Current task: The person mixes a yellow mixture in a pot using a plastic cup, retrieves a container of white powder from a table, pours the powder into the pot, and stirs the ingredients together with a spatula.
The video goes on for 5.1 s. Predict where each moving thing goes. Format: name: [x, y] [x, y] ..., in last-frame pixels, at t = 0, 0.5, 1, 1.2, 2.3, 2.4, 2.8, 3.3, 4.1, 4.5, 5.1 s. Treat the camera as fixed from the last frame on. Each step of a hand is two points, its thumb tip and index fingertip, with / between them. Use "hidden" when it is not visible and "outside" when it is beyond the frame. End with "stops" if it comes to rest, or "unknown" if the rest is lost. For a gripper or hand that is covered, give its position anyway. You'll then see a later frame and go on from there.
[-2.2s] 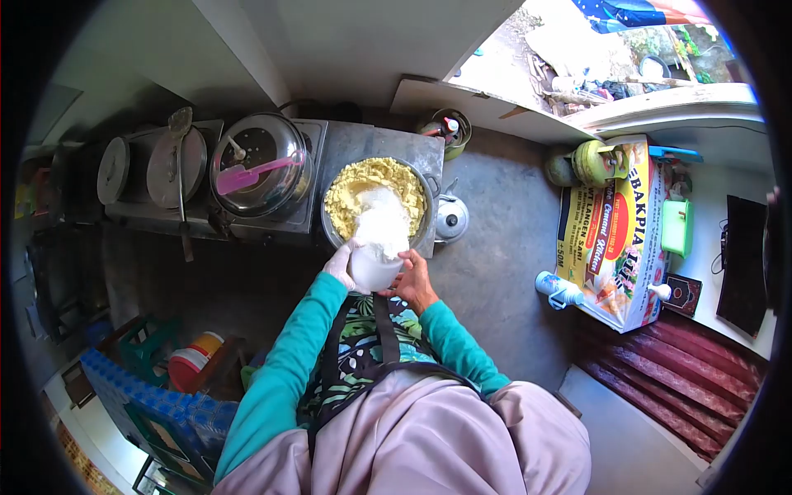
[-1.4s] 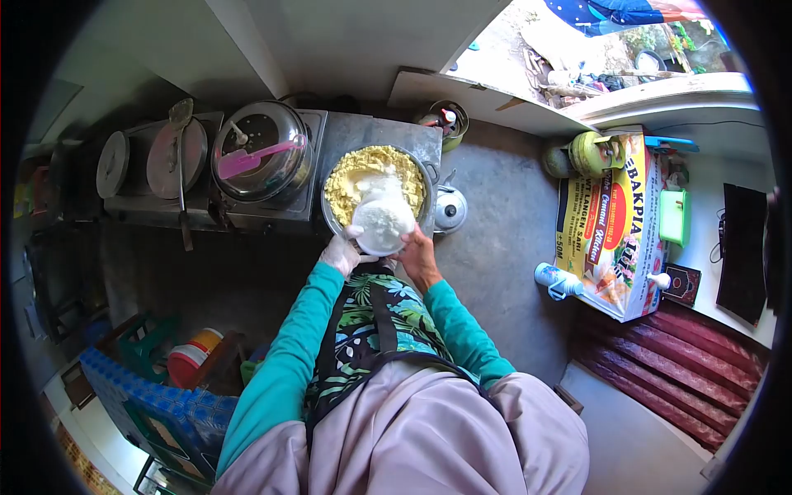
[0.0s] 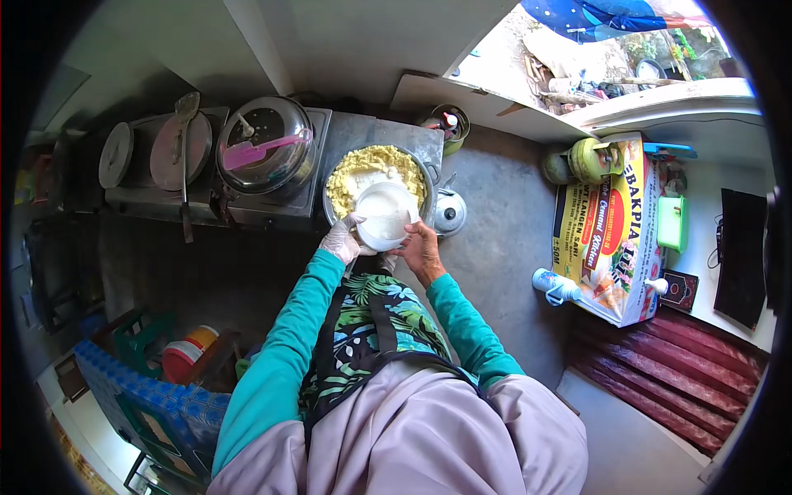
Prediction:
translucent white plastic container: [385, 215] [384, 237] [392, 230] [393, 203] [389, 244] [393, 237] [394, 213] [392, 244] [407, 226] [404, 257] [413, 262]
left hand: [361, 215]/[372, 212] [366, 219]/[379, 228] [365, 230]/[376, 220] [364, 209]/[373, 203] [371, 232]/[383, 236] [368, 242]/[378, 234] [368, 223]/[377, 201] [374, 234]/[383, 231] [384, 238]/[387, 220] [384, 252]/[392, 254] [388, 271]/[392, 251]
right hand: [411, 227]/[405, 209] [410, 234]/[401, 236] [418, 241]/[411, 220] [418, 222]/[412, 199] [415, 247]/[404, 246] [419, 253]/[409, 236] [425, 232]/[416, 199] [421, 245]/[409, 235] [439, 237]/[422, 211] [429, 248]/[418, 247] [442, 264]/[427, 231]

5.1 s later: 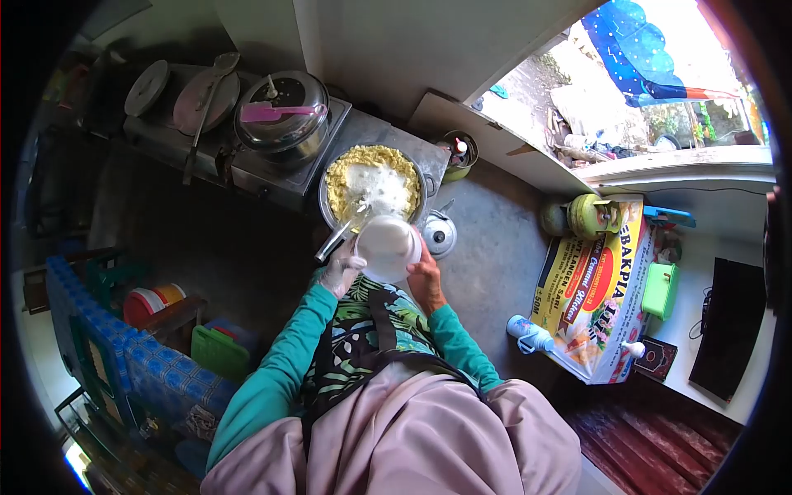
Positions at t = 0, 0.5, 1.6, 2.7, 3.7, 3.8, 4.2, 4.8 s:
translucent white plastic container: [387, 249] [368, 198] [191, 431] [239, 459] stops
long metal spatula with dark handle: [202, 118] [202, 118] [202, 118] [202, 118] [202, 118] [202, 118] [208, 107] [205, 136]
left hand: [361, 251]/[370, 236] [343, 217]/[354, 198] [209, 433]/[206, 433] [217, 361]/[225, 349] [335, 227]/[338, 241] [308, 220]/[306, 232] [198, 154]/[192, 162] [216, 215]/[219, 225]
right hand: [416, 257]/[409, 226] [437, 188]/[434, 171] [291, 253]/[290, 254] [353, 250]/[353, 248] [366, 200]/[369, 202] [365, 193]/[374, 198] [355, 197]/[361, 206] [276, 178]/[282, 168]

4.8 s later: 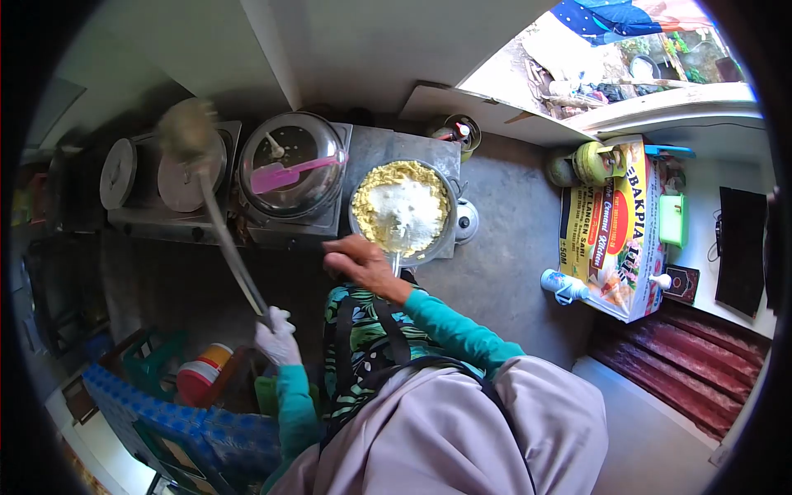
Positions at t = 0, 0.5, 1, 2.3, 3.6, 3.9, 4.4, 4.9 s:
long metal spatula with dark handle: [220, 225] [482, 181] [472, 223] [457, 207] [423, 174] [415, 160] [440, 194] [428, 207]
left hand: [275, 306]/[280, 312] [440, 265]/[411, 253] [406, 256]/[406, 266] [396, 262]/[402, 266] [390, 262]/[398, 264] [390, 262]/[396, 266] [391, 260]/[401, 262] [392, 259]/[402, 260]
right hand: [336, 259]/[334, 243] [484, 193]/[480, 182] [480, 243]/[478, 229] [466, 226]/[461, 204] [409, 183]/[385, 193] [400, 180]/[381, 187] [445, 201]/[429, 189] [422, 207]/[397, 198]

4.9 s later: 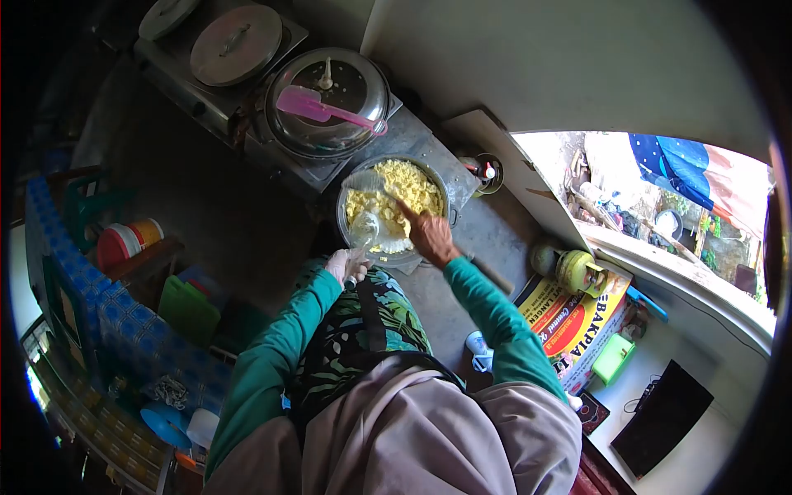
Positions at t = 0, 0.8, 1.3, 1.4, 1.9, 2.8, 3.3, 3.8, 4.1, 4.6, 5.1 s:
long metal spatula with dark handle: [423, 223] [476, 223] [473, 216] [477, 220] [427, 274] [427, 313] [459, 291] [429, 290] [418, 297] [447, 273] [396, 279]
shiny long-handled masher: [363, 238] [368, 239] [369, 244] [370, 242] [359, 237] [352, 231] [352, 229] [350, 226] [362, 236] [371, 215] [357, 224]
left hand: [360, 248]/[369, 254] [367, 248]/[371, 253] [364, 248]/[372, 256] [363, 245]/[369, 254] [355, 236]/[359, 247] [349, 224]/[349, 239] [348, 221]/[348, 235] [351, 229]/[348, 239] [364, 240]/[359, 248] [369, 218]/[365, 225] [358, 229]/[354, 235]
right hand: [419, 219]/[402, 197] [466, 215]/[457, 194] [452, 202]/[446, 185] [456, 203]/[452, 187] [423, 285]/[432, 265] [422, 298]/[420, 284] [442, 278]/[438, 263] [426, 281]/[423, 275] [412, 282]/[411, 279] [437, 259]/[435, 253] [399, 272]/[398, 265]

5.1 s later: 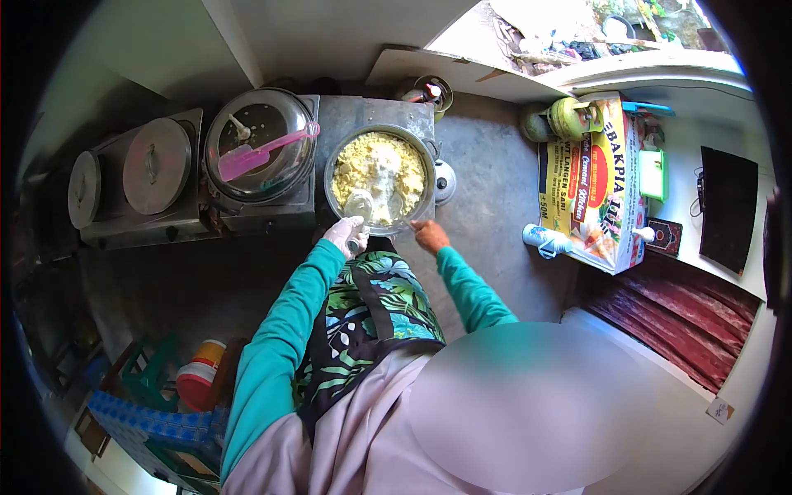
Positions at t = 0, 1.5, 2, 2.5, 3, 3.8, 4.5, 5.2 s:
long metal spatula with dark handle: [423, 233] [424, 176] [470, 181] [437, 192] [428, 186] [451, 197] [459, 182] [461, 173]
shiny long-handled masher: [358, 214] [353, 211] [382, 219] [377, 222] [373, 223] [377, 224] [388, 217] [391, 217]
left hand: [362, 217]/[362, 225] [357, 220]/[360, 226] [383, 227]/[386, 231] [380, 228]/[385, 236] [377, 230]/[380, 237] [382, 231]/[386, 237] [390, 223]/[396, 231] [396, 224]/[400, 229]
right hand: [421, 225]/[416, 220] [417, 179]/[406, 175] [463, 184]/[442, 176] [431, 194]/[416, 188] [419, 186]/[398, 183] [451, 198]/[433, 193] [445, 182]/[436, 177] [445, 175]/[429, 170]

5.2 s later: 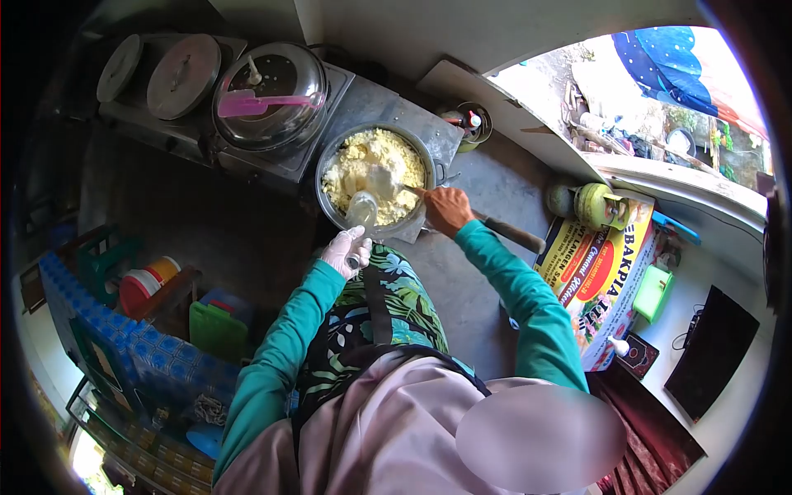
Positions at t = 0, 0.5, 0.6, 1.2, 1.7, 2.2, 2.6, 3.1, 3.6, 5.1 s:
long metal spatula with dark handle: [450, 207] [429, 213] [430, 207] [438, 163] [458, 210] [438, 214] [442, 169] [418, 186] [454, 180] [436, 199]
shiny long-handled masher: [360, 219] [349, 222] [349, 220] [345, 213] [347, 214] [353, 208] [355, 201] [351, 205] [347, 214] [344, 212]
left hand: [362, 228]/[363, 235] [351, 231]/[353, 239] [351, 229]/[352, 236] [345, 222]/[346, 230] [349, 224]/[352, 229] [356, 214]/[361, 225] [357, 208]/[363, 214] [352, 212]/[357, 217] [349, 219]/[355, 228] [345, 216]/[349, 222]
right hand: [433, 201]/[420, 190] [409, 207]/[408, 204] [415, 201]/[412, 197] [416, 166]/[403, 162] [442, 203]/[429, 188] [421, 205]/[412, 196] [413, 164]/[412, 159] [398, 180]/[395, 168] [440, 178]/[436, 166] [409, 183]/[404, 170]

